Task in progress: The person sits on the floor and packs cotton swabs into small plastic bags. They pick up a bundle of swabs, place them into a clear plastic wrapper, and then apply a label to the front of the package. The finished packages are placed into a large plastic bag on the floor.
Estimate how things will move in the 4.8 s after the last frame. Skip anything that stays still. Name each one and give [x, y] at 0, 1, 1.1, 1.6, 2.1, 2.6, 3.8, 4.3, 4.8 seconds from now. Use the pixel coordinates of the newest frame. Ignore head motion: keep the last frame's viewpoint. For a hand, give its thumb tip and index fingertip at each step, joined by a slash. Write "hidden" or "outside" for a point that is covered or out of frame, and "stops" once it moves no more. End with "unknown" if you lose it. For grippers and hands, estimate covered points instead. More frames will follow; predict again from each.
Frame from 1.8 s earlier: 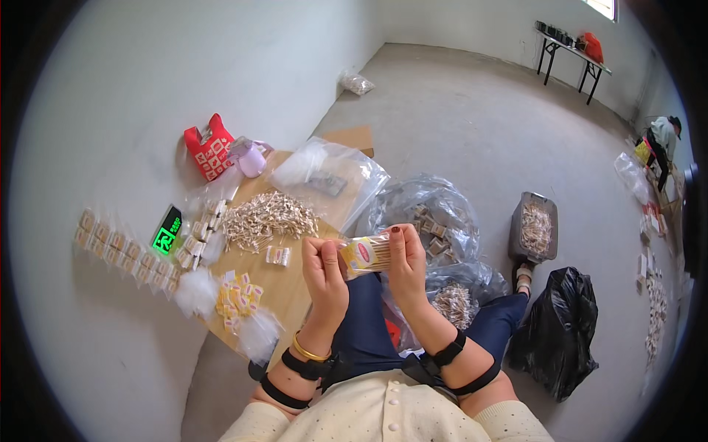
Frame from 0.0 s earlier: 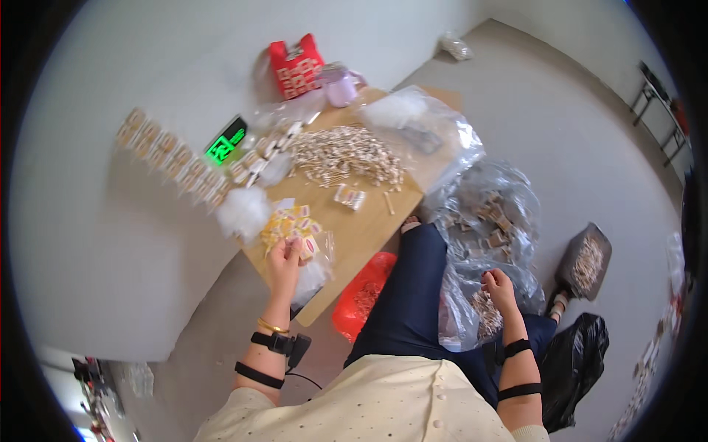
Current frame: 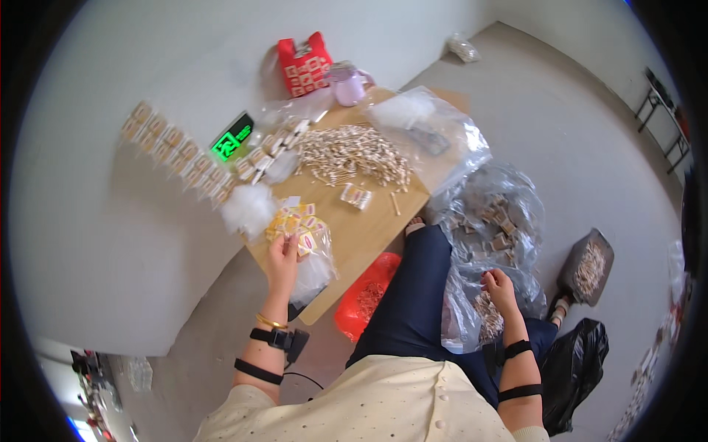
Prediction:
clear plastic wrapper: [316, 243] [308, 268] [309, 268] [310, 267] hidden hidden hidden hidden hidden
pack of cotton swabs: [355, 196] [355, 196] [355, 196] [355, 196] [361, 189] [362, 212] [492, 266] [512, 270] [513, 272]
yellow paper label: [355, 196] [355, 196] [355, 196] [355, 196] [357, 204] [359, 213] hidden hidden hidden
clear plastic wrapper: [355, 196] [355, 196] [355, 196] [355, 196] [361, 189] [362, 212] [492, 266] [509, 271] [510, 273]
left hand: [297, 234]/[300, 239] [327, 278]/[305, 256] [328, 279]/[306, 257] [324, 271]/[305, 250] [361, 194]/[355, 177] [358, 204]/[348, 202] [480, 274]/[477, 272] [486, 287]/[487, 282] [485, 288]/[486, 283]
right hand: [487, 274]/[484, 277] [401, 227]/[403, 222] [390, 224]/[393, 218] [373, 212]/[378, 201] [376, 219]/[379, 216] [397, 233]/[396, 233] [478, 291]/[486, 289] [490, 300]/[499, 298] [489, 303]/[498, 302]

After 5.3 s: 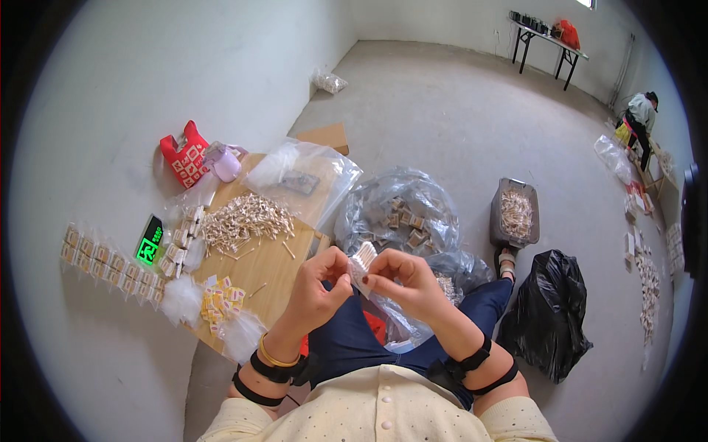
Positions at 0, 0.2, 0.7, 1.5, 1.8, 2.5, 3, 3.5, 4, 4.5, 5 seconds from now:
pack of cotton swabs: [364, 263] [378, 259] [354, 254] [359, 255] [361, 251] [354, 251] [362, 247] [381, 240] [405, 243] [437, 237] [434, 245]
yellow paper label: hidden hidden [350, 254] [359, 256] [364, 250] [355, 250] [364, 248] [381, 241] [406, 244] [440, 238] [421, 240]
clear plastic wrapper: [363, 266] [378, 259] [356, 254] [359, 255] [357, 251] [351, 251] [355, 248] [369, 242] [384, 243] [371, 221] [390, 240]
left hand: [349, 278]/[349, 278] [342, 259]/[342, 261] [318, 234]/[335, 236] [327, 237]/[321, 231] [325, 232]/[332, 241] [327, 232]/[320, 255] [329, 232]/[321, 255] [351, 225]/[340, 247] [372, 224]/[360, 244] [361, 205]/[353, 207] [420, 237]/[410, 238]
right hand: [367, 282]/[371, 278] [390, 258]/[390, 260] [386, 250]/[387, 249] [381, 236]/[374, 237] [380, 230]/[377, 236] [378, 227]/[366, 245] [394, 216]/[376, 227] [415, 215]/[399, 224] [431, 220]/[420, 231] [466, 218]/[455, 227] [459, 227]/[453, 233]

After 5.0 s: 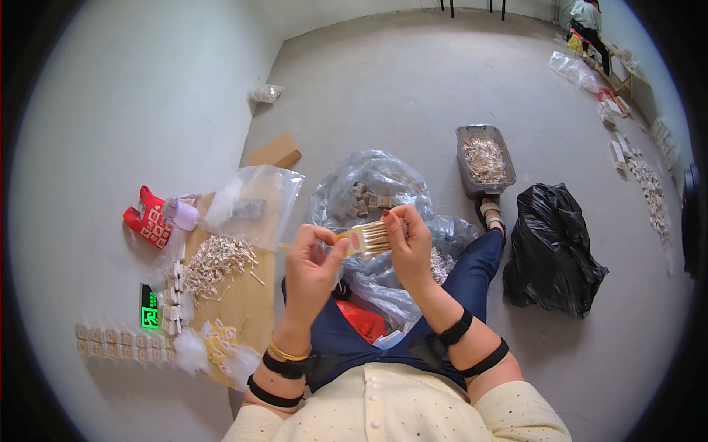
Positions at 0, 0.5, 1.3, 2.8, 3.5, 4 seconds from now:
yellow paper label: [350, 242] [219, 305] hidden hidden hidden hidden
clear plastic wrapper: [322, 250] [228, 328] [252, 360] hidden hidden hidden
left hand: [344, 241]/[335, 245] [213, 311]/[217, 313] [266, 364]/[241, 356] [372, 212]/[371, 205] [383, 237]/[384, 230] [383, 238]/[382, 233]
right hand: [389, 214]/[388, 220] [438, 260]/[445, 253] [398, 269]/[402, 267] [409, 202]/[406, 204] [417, 200]/[418, 186] [410, 221]/[406, 198]

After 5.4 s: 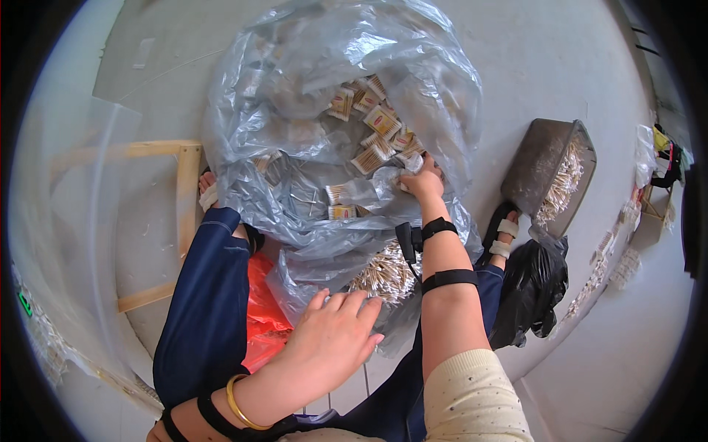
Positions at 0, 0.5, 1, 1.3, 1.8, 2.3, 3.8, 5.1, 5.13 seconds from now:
pack of cotton swabs: hidden [461, 178] outside [187, 431] [138, 350] [145, 360] outside outside outside
clear plastic wrapper: hidden hidden hidden hidden [138, 350] [145, 360] outside outside outside
pack of cotton swabs: hidden hidden outside outside [133, 386] [120, 393] [133, 405] stops
pack of cotton swabs: hidden hidden outside outside [135, 395] [122, 400] [139, 416] stops
pack of cotton swabs: hidden hidden hidden hidden [144, 393] [116, 384] stops
right hand: [400, 178]/[429, 154] [444, 188]/[455, 148] outside/[354, 420] [175, 434]/[164, 410] [134, 359]/[138, 347] [151, 368]/[140, 354] outside outside outside

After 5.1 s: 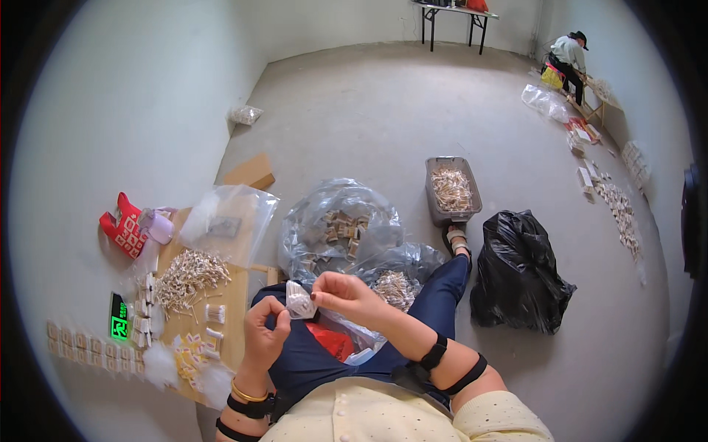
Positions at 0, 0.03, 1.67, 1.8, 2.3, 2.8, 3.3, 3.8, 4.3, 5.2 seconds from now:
pack of cotton swabs: [299, 299] [302, 299] [295, 285] [295, 283] [300, 276] [310, 271] [321, 264] hidden hidden hidden
yellow paper label: hidden hidden [297, 285] [299, 283] [304, 275] [312, 271] [305, 274] [284, 285] [277, 298] [233, 322]
clear plastic wrapper: [299, 299] [302, 299] [293, 285] [293, 284] [295, 277] [299, 276] [274, 280] [275, 283] [264, 300] [205, 363]
left hand: [290, 313]/[283, 317] [289, 310]/[282, 311] [272, 274]/[271, 293] [271, 272]/[268, 290] [270, 266]/[270, 285] [278, 271]/[275, 280] [290, 272]/[287, 274] [273, 286]/[273, 289] [269, 298]/[268, 303] [210, 358]/[213, 359]
right hand: [315, 296]/[313, 298] [316, 295]/[314, 297] [309, 252]/[308, 272] [311, 249]/[307, 267] [317, 248]/[315, 268] [328, 239]/[322, 259] [335, 235]/[329, 251] [402, 260]/[411, 257] [299, 289]/[293, 291] [232, 313]/[236, 315]

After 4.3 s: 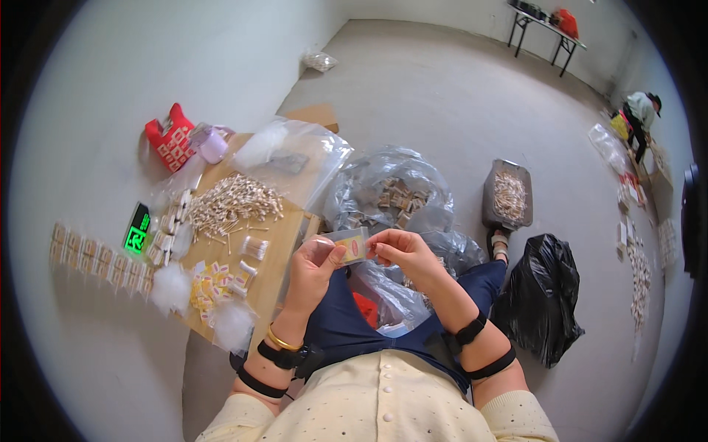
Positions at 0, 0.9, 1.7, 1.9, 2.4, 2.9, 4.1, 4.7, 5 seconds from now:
yellow paper label: [350, 249] [276, 262] hidden hidden hidden hidden hidden hidden hidden
clear plastic wrapper: [335, 248] [230, 298] [238, 321] [240, 320] hidden hidden hidden hidden hidden
pack of cotton swabs: [248, 267] [248, 267] [248, 279] [244, 274] [239, 265] [284, 246] [329, 239] [344, 237] [343, 239]
left hand: [342, 247]/[337, 251] [238, 294]/[240, 296] [263, 318]/[234, 308] [263, 317]/[236, 308] [240, 269]/[239, 254] [274, 248]/[260, 240] [295, 230]/[323, 243] [310, 217]/[322, 237] [305, 217]/[314, 232]
right hand: [376, 246]/[367, 246] [279, 252]/[281, 255] [263, 281]/[242, 270] [259, 278]/[242, 264] [256, 273]/[253, 269] [304, 247]/[305, 243] [354, 222]/[353, 215] [372, 205]/[365, 209] [376, 212]/[365, 212]

